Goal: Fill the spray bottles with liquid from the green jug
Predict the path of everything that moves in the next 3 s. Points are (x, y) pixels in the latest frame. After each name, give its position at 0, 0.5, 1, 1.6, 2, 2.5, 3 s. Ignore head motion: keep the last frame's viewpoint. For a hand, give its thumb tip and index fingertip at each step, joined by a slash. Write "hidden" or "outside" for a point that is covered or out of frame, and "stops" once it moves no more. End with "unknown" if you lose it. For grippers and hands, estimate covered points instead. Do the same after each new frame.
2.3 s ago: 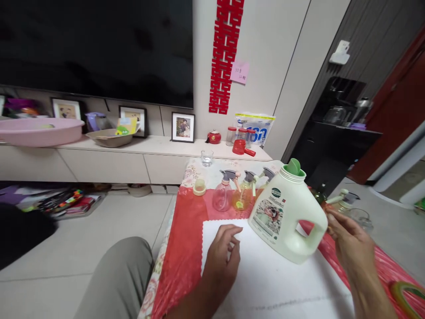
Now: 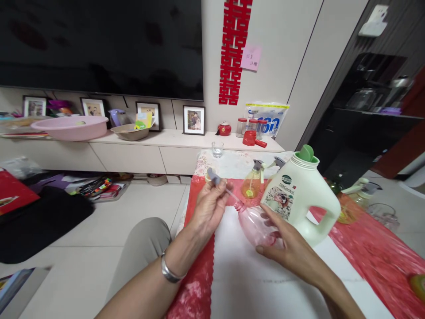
pink translucent spray bottle: (258, 225) (287, 251) (266, 226) (255, 240) (254, 237) (258, 237) (258, 235)
grey and pink spray head with tube: (215, 179) (217, 186) (217, 189) stops
left hand: (226, 180)/(221, 180) (221, 183)/(219, 190) unknown
right hand: (258, 246)/(263, 204) (300, 276)/(284, 222) (269, 241)/(267, 200) (326, 212)/(335, 196) (312, 213)/(317, 203) (317, 210)/(318, 209) (319, 205)/(322, 205)

